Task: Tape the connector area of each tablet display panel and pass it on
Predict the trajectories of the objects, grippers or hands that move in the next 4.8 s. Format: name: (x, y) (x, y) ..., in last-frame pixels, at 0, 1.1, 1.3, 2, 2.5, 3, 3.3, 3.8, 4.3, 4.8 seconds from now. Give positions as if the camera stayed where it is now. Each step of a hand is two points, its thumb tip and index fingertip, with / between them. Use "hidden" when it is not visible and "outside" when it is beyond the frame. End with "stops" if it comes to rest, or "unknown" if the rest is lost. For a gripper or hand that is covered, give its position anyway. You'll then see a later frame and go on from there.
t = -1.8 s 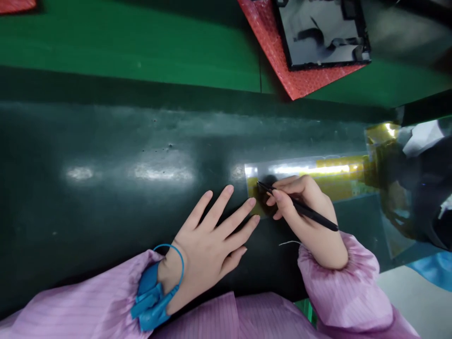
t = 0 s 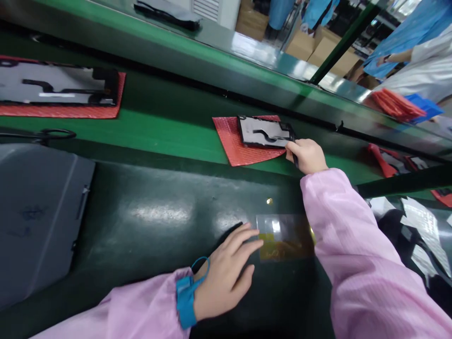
black tweezers: (295, 156) (290, 209) (290, 218) (298, 213) (280, 253) (265, 270) (247, 276) (255, 294) (233, 306) (233, 307)
tablet display panel: (265, 133) (203, 239) (204, 237) (204, 234) (203, 230) stops
red bubble wrap bag: (247, 141) (179, 189) (183, 193) stops
yellow tape piece: (269, 201) (269, 201) (269, 201) (254, 216) (238, 233) (203, 246) (206, 248) (215, 268) (197, 286) (198, 286)
left hand: (248, 261)/(265, 239) (174, 224)/(150, 189) (162, 226)/(107, 196) (174, 240)/(171, 207) (201, 266)/(208, 244) (197, 267)/(193, 263) (199, 270)/(198, 265) (178, 269)/(194, 255) (172, 302)/(194, 291) (171, 302)/(195, 292)
right hand: (290, 150)/(290, 156) (275, 208)/(283, 209) (276, 215)/(281, 217) (277, 207)/(294, 211) (253, 247)/(268, 243) (255, 259)/(239, 241) (229, 275)/(228, 264) (232, 283)/(234, 286) (209, 297)/(215, 307) (208, 297)/(213, 307)

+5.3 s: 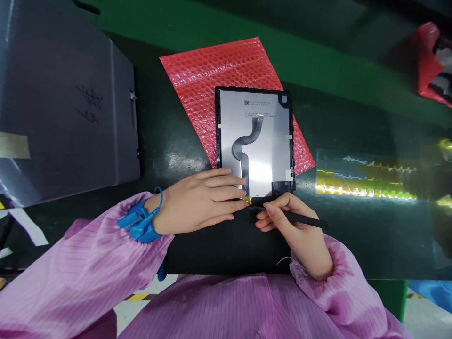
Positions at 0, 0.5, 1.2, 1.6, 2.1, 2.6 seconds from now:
black tweezers: (291, 216) (357, 248) (318, 241) (269, 151) (259, 142) (257, 141)
white tape strip: (30, 227) (30, 227) (255, 230) (234, 168) (231, 160) (234, 162)
left hand: (234, 215)/(251, 213) (230, 249)/(245, 201) (276, 277)/(279, 265) (252, 221)/(260, 214) (237, 197)/(239, 179) (229, 185)/(233, 164)
right hand: (265, 206)/(267, 217) (335, 224)/(322, 217) (258, 268)/(297, 238) (228, 159)/(260, 149) (224, 149)/(251, 142) (222, 148)/(251, 135)

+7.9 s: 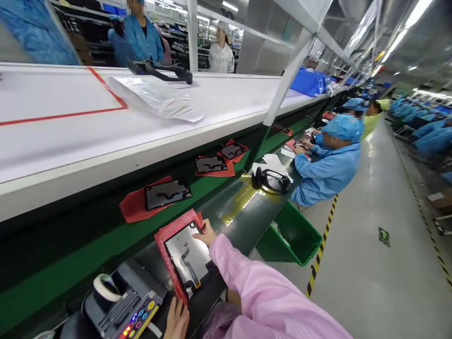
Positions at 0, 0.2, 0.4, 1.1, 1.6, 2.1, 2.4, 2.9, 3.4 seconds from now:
black tweezers: (203, 228) (198, 224) (191, 218) (174, 204) (238, 213) (222, 223) (208, 239) (227, 211) (243, 195)
tablet display panel: (189, 256) (184, 263) (183, 268) stops
tablet display panel: (167, 194) (167, 194) (167, 194) (155, 208) (230, 229) (206, 242) (195, 259) (212, 221) (228, 197)
red bubble wrap bag: (147, 202) (147, 202) (147, 202) (136, 220) (213, 225) (200, 254) (203, 263) (221, 235) (224, 224)
left hand: (194, 301)/(183, 285) (200, 326)/(198, 311) (212, 328)/(207, 306) (186, 243)/(177, 239) (222, 233)/(215, 230) (190, 264)/(187, 268) (181, 303)/(173, 304) (208, 264)/(199, 263) (230, 247)/(234, 239)
right hand: (192, 220)/(196, 222) (182, 233)/(185, 231) (191, 236)/(194, 232) (173, 212)/(172, 210) (236, 222)/(238, 212) (215, 229)/(221, 224) (200, 245)/(208, 239) (219, 217)/(226, 213) (234, 197)/(241, 195)

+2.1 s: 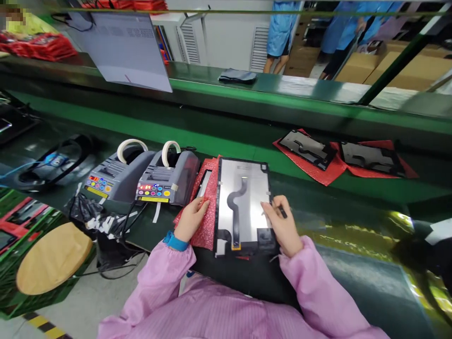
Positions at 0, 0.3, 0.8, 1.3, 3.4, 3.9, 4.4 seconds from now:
black tweezers: (280, 209) (249, 206) (302, 206) (366, 218) hidden hidden hidden
tablet display panel: (244, 207) (224, 207) (271, 199) (324, 194) (257, 195) stops
red bubble wrap bag: (230, 209) (225, 220) (265, 224) (282, 217) (255, 196) stops
tablet display panel: (307, 149) (307, 149) (307, 149) (307, 149) (297, 142) (294, 135) (354, 204)
red bubble wrap bag: (313, 160) (313, 160) (313, 160) (313, 160) (298, 146) (294, 138) (348, 212)
left hand: (212, 201)/(211, 203) (183, 218)/(183, 212) (227, 227)/(223, 215) (260, 246)/(274, 246) (211, 185)/(213, 189) unknown
right hand: (265, 204)/(277, 210) (237, 201)/(249, 207) (284, 200)/(298, 209) (341, 201)/(356, 215) (322, 138)/(345, 137) (324, 133)/(340, 130) (400, 235)/(421, 256)

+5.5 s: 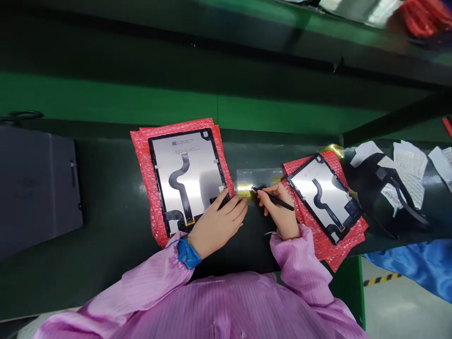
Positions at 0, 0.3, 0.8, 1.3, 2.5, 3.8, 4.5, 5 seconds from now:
black tweezers: (275, 200) (277, 199) (275, 201) (235, 225) (219, 232) (200, 248) (184, 180) (195, 157)
yellow tape piece: (252, 190) (252, 190) (249, 192) (200, 222) (190, 226) stops
white tape strip: hidden hidden hidden outside outside outside (155, 202) hidden
left hand: (243, 222)/(247, 209) (242, 223)/(248, 209) (243, 223)/(249, 209) (182, 242)/(191, 238) (180, 235)/(190, 229) (20, 297)/(63, 286) (169, 226)/(182, 215) (173, 214)/(180, 201)
right hand: (259, 192)/(264, 194) (260, 189)/(265, 195) (258, 189)/(264, 196) (215, 223)/(226, 228) (199, 228)/(208, 233) (180, 239)/(185, 240) (151, 194)/(182, 184) (169, 160)/(192, 157)

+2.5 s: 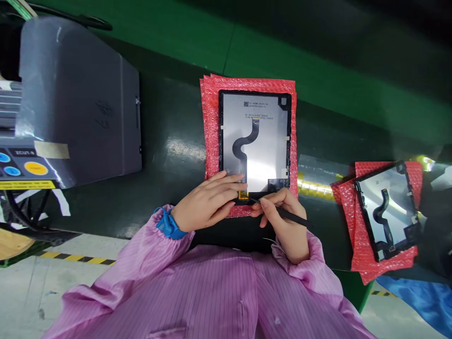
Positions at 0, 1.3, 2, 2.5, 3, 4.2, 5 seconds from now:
black tweezers: (282, 212) (291, 228) (265, 145) (281, 119) (372, 278) (402, 206) (357, 212)
tablet display panel: (388, 211) (388, 211) (388, 211) (388, 211) (388, 211) (312, 152) (252, 152)
red bubble wrap bag: (383, 218) (383, 218) (383, 218) (383, 218) (383, 218) (252, 164) (256, 150)
white tape strip: (61, 202) (78, 212) (230, 160) hidden hidden hidden hidden
left hand: (232, 201)/(243, 199) (104, 220)/(134, 219) (230, 190)/(241, 183) (227, 179)/(235, 166) (348, 246)/(346, 244) (241, 172)/(226, 183) (240, 188)/(249, 178)
right hand: (259, 201)/(265, 209) (266, 211)/(264, 212) (226, 150)/(255, 149) (248, 115)/(274, 118) (351, 249)/(359, 267) (374, 187)/(381, 196) (346, 193)/(338, 194)

